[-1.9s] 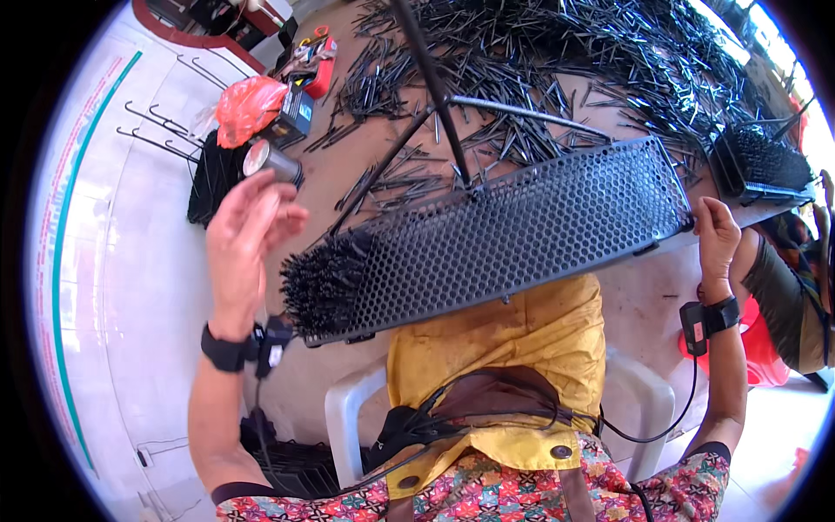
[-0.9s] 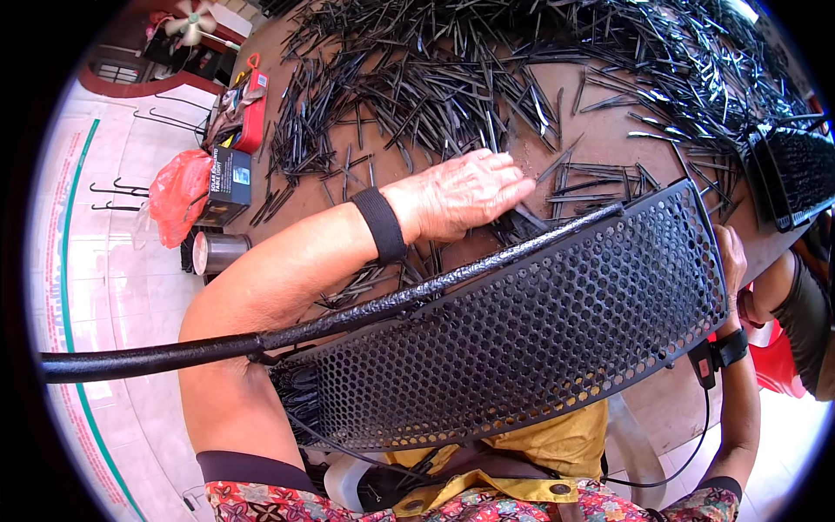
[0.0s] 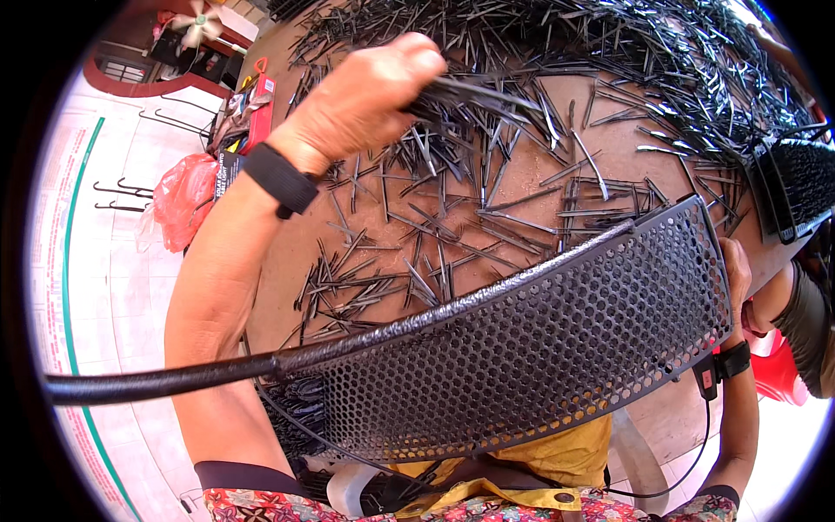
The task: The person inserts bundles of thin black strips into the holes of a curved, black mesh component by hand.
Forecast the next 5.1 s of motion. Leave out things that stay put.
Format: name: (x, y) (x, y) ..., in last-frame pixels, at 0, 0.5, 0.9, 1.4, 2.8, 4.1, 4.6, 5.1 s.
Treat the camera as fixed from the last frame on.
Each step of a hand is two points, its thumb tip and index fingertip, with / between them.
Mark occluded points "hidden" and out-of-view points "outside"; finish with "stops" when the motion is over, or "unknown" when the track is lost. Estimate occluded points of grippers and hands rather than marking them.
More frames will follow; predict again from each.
bundle of thin black strips: (450, 104) (453, 133) (445, 154) (434, 203) (374, 134) (231, 407) (390, 495) (404, 488)
left hand: (412, 91)/(433, 74) (403, 123)/(462, 89) (411, 158)/(415, 138) (413, 253)/(407, 151) (357, 168)/(349, 133) (204, 383)/(213, 380) (392, 495)/(402, 484) (420, 500)/(407, 466)
right hand: (715, 254)/(719, 246) (713, 261)/(719, 247) (713, 258)/(720, 248) (714, 254)/(717, 241) (712, 238)/(717, 237) (700, 383)/(698, 370) outside/(452, 507) (462, 492)/(457, 499)

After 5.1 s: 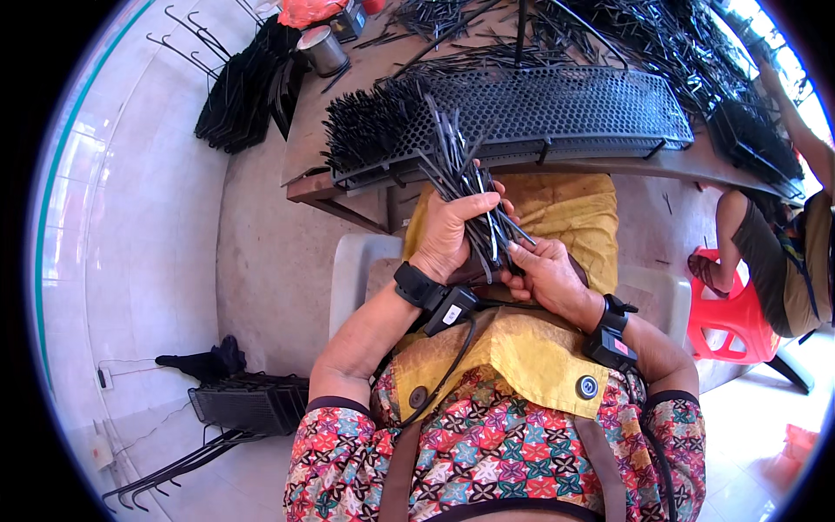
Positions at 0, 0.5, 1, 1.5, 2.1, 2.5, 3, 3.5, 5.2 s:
bundle of thin black strips: (470, 196) (460, 199) (470, 203) (461, 207) (464, 201) (468, 206) (475, 209) (476, 211) (458, 211)
thin black strip: hidden hidden (483, 165) (510, 81) (446, 68) (437, 74) hidden hidden hidden
left hand: (492, 198)/(482, 166) (482, 205)/(473, 174) (496, 217)/(486, 186) (486, 219)/(471, 187) (492, 218)/(474, 179) (492, 221)/(476, 181) (498, 228)/(486, 183) (500, 230)/(489, 181) (483, 222)/(477, 203)
right hand: (511, 242)/(501, 256) (533, 177)/(527, 161) (497, 141)/(496, 136) (517, 65)/(519, 55) (451, 46)/(455, 37) (435, 63)/(434, 58) (447, 137)/(461, 129) (503, 90)/(508, 88) (429, 76)/(432, 67)

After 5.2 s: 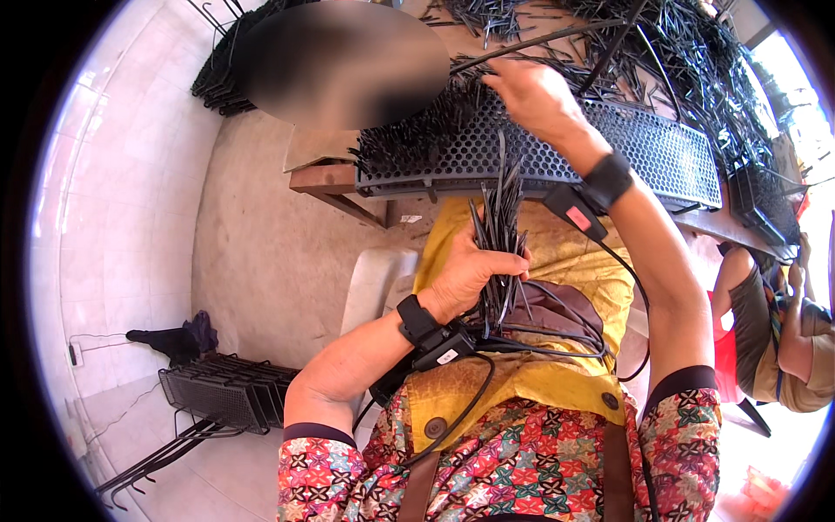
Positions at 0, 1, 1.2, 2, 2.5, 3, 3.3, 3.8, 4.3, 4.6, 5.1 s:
thin black strip: hidden hidden hidden (529, 151) (514, 84) hidden hidden hidden hidden hidden hidden
thin black strip: hidden hidden hidden hidden hidden hidden hidden (519, 198) (557, 126) (551, 87) (536, 88)
left hand: (525, 264)/(519, 240) (526, 271)/(520, 233) (525, 270)/(518, 233) (520, 266)/(524, 248) (518, 267)/(520, 211) (519, 263)/(522, 246) (522, 270)/(529, 255) (519, 274)/(527, 257) (517, 258)/(520, 238) (515, 264)/(524, 213) (514, 267)/(522, 211)
right hand: (491, 83)/(493, 73) (522, 58)/(521, 42) (519, 67)/(512, 52) (548, 126)/(545, 124) (528, 66)/(528, 58) (507, 113)/(510, 115) (533, 158)/(517, 164) (527, 190)/(519, 185) (590, 114)/(585, 117) (570, 80)/(572, 80) (549, 83)/(554, 78)

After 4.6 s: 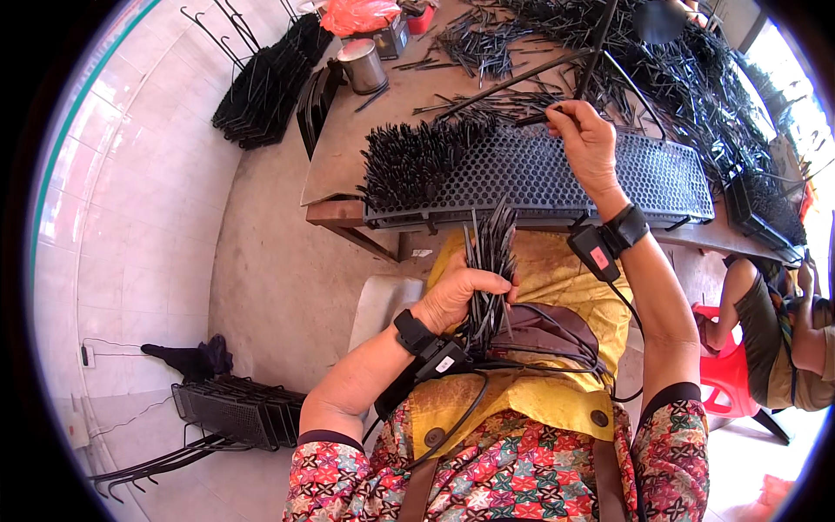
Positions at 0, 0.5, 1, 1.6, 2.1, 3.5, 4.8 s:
thin black strip: (532, 120) (519, 123) (513, 123) hidden hidden hidden hidden
left hand: (505, 286)/(514, 239) (504, 288)/(512, 238) (506, 287)/(513, 247) (507, 288)/(514, 240) (505, 290)/(518, 257) (503, 280)/(510, 260) unknown
right hand: (549, 112)/(552, 112) (530, 117)/(535, 112) (514, 109)/(524, 108) (499, 122)/(509, 113) (527, 184)/(522, 187) (497, 125)/(512, 125) (530, 102)/(532, 98)

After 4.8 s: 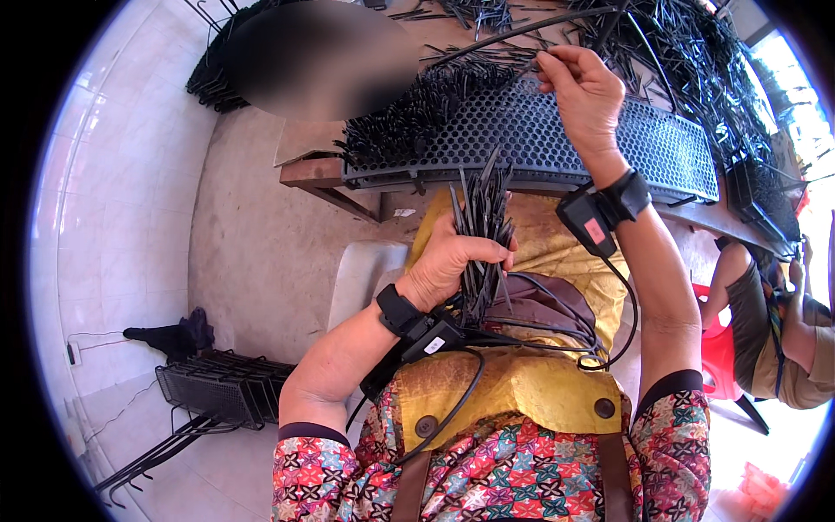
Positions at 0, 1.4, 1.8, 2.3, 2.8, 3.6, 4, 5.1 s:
bundle of thin black strips: hidden (489, 245) (490, 250) (494, 255) (491, 243) (491, 244) (476, 234) (479, 237)
thin black strip: hidden hidden hidden (526, 205) (527, 185) (521, 174) (552, 73) hidden
right hand: (540, 55)/(543, 51) (515, 191)/(530, 166) (510, 205)/(517, 194) (538, 182)/(541, 175) (541, 163)/(540, 159) (534, 166)/(536, 153) (565, 81)/(571, 71) (505, 133)/(505, 136)

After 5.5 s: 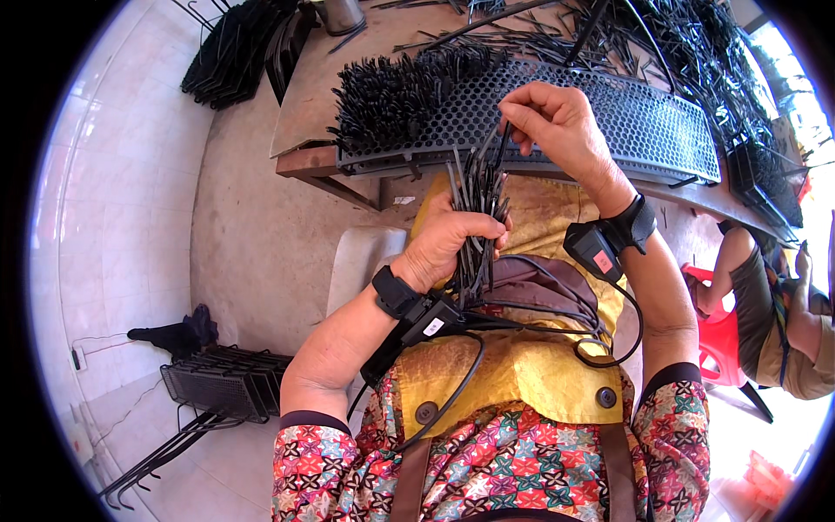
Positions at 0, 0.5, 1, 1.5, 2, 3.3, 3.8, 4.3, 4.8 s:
bundle of thin black strips: (476, 219) (479, 226) (470, 223) (473, 231) (471, 238) (463, 233) (468, 235) (469, 237) (477, 241)
thin black strip: (501, 146) (520, 121) (554, 101) (557, 83) (516, 58) hidden hidden hidden hidden
thin black strip: hidden hidden hidden (521, 114) (521, 114) (533, 111) (533, 55) (516, 55) hidden
left hand: (502, 226)/(504, 204) (504, 234)/(505, 193) (494, 231)/(495, 210) (499, 240)/(499, 201) (497, 247)/(498, 204) (486, 238)/(488, 197) (493, 244)/(492, 200) (493, 246)/(496, 203) (501, 252)/(506, 231)
right hand: (505, 111)/(501, 114) (535, 89)/(537, 95) (535, 154)/(541, 122) (581, 73)/(579, 64) (525, 33)/(519, 31) (542, 166)/(529, 137) (549, 39)/(550, 35) (508, 42)/(519, 46) (517, 136)/(514, 135)

